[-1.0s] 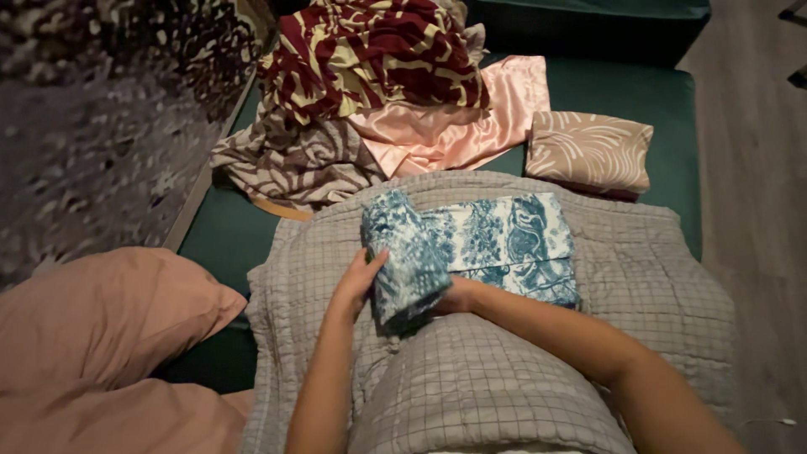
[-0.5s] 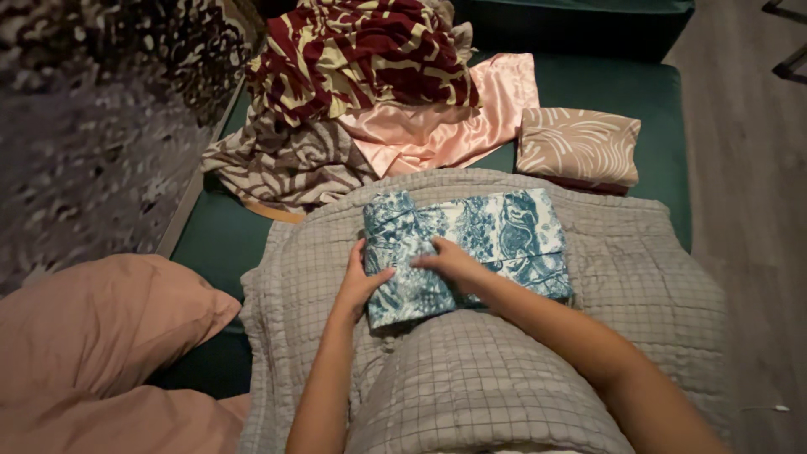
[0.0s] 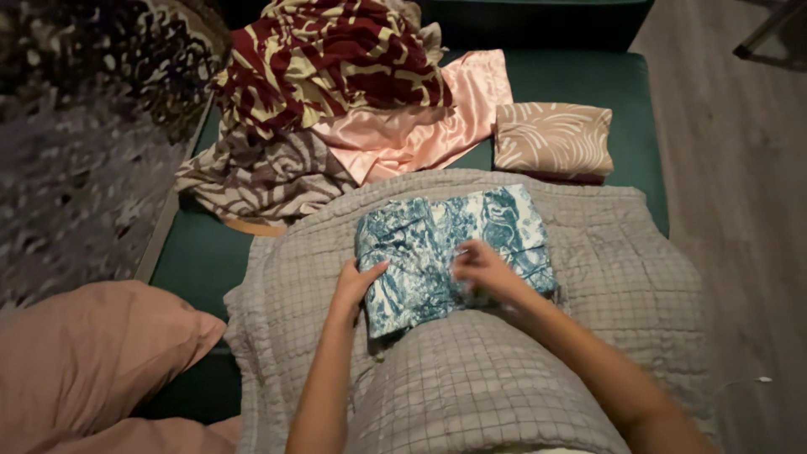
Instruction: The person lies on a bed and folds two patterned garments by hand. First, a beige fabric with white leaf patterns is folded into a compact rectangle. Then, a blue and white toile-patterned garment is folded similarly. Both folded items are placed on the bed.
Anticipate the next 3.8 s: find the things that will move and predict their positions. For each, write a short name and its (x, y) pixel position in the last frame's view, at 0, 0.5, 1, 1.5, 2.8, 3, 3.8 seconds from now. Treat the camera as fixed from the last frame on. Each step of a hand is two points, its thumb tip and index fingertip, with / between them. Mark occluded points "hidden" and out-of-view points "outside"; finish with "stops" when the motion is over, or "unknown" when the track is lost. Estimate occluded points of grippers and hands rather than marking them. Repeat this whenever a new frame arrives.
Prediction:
blue and white toile-patterned garment: (451, 256) (452, 255) (451, 242) (460, 239) (452, 231) (454, 232) (456, 240)
left hand: (383, 264)/(377, 260) (375, 244)/(365, 226) (381, 244)/(383, 242) (407, 257)/(375, 236) (410, 249)/(369, 240) (410, 251)/(369, 241) (450, 315)/(465, 292)
right hand: (458, 272)/(459, 251) (543, 223)/(543, 218) (522, 244)/(529, 235) (471, 267)/(463, 246) (369, 190)/(370, 188) (372, 190)/(374, 185) (418, 209)/(417, 190)

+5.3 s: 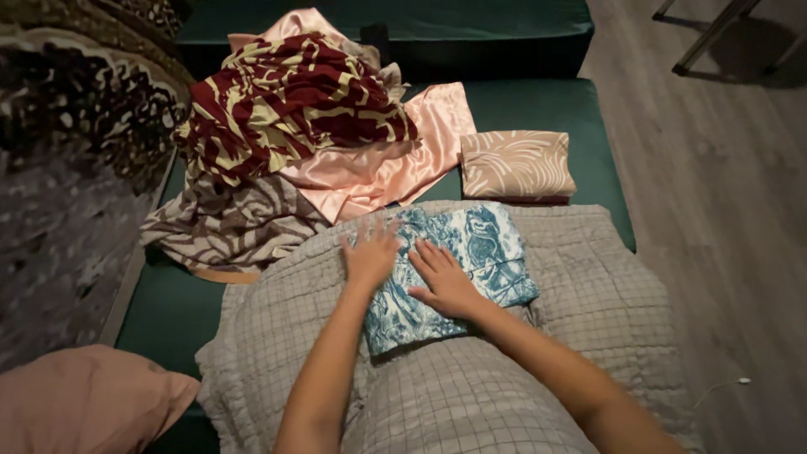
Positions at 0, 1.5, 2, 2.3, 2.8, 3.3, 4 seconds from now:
blue and white toile-patterned garment: (444, 270) (433, 267) (427, 265) (435, 266) (433, 275) (443, 271) (506, 258)
left hand: (397, 244)/(395, 220) (451, 309)/(436, 269) (448, 310)/(434, 270) (446, 309)/(433, 270) (426, 300)/(408, 266) (394, 279)/(378, 261) (446, 267)/(437, 253)
right hand: (410, 292)/(411, 252) (509, 247)/(527, 249) (489, 243)/(504, 227) (428, 273)/(424, 246) (482, 229)/(496, 205) (420, 284)/(418, 255) (544, 290)/(512, 277)

